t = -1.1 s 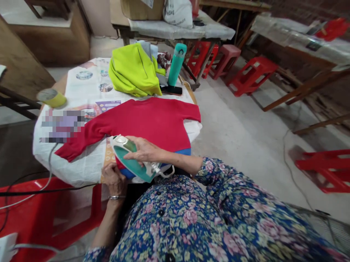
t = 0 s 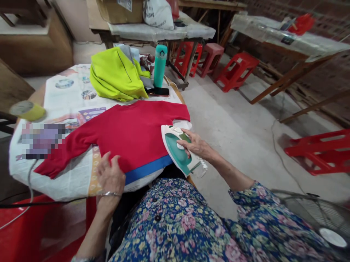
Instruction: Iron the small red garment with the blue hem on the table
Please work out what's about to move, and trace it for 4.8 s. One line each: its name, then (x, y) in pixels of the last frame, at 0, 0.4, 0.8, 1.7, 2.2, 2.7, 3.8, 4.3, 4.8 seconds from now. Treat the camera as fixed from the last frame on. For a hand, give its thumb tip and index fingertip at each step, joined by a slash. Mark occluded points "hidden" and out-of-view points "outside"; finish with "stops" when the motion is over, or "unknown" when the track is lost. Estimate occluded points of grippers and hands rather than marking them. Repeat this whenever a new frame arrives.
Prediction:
teal and white steam iron: (180, 149) (178, 138) (174, 136) (165, 115) (166, 115) (150, 111) hidden (135, 121) (112, 136)
left hand: (119, 166)/(120, 157) (168, 152)/(162, 138) (162, 149)/(157, 136) (171, 155)/(165, 140) (172, 159)/(167, 141) (176, 161)/(169, 142) (175, 159)/(169, 142) (173, 157)/(169, 142) (139, 165)/(134, 154)
right hand: (173, 142)/(172, 130) (171, 130)/(169, 120) (167, 130)/(166, 120) (156, 109)/(157, 106) (158, 111)/(155, 107) (146, 109)/(139, 103) unknown

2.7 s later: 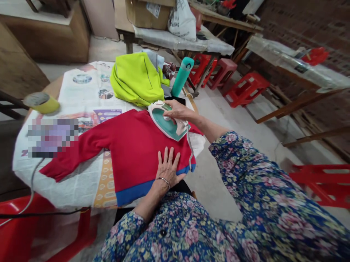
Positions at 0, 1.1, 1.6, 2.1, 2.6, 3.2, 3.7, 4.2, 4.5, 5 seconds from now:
teal and white steam iron: (167, 120) hidden (151, 129) (126, 141) (144, 171) (166, 169) (149, 149) (153, 164) (156, 173) (189, 169)
red sweatshirt with blue hem: (145, 149) (145, 149) (145, 149) (145, 149) (157, 147) (156, 160) stops
left hand: (183, 174)/(180, 153) (183, 172)/(179, 153) (181, 170)/(179, 153) (146, 173)/(142, 160) (118, 186)/(105, 172) (122, 182)/(118, 171) (124, 183)/(123, 171) (125, 183)/(123, 171) (123, 184)/(121, 172) (120, 183)/(118, 172)

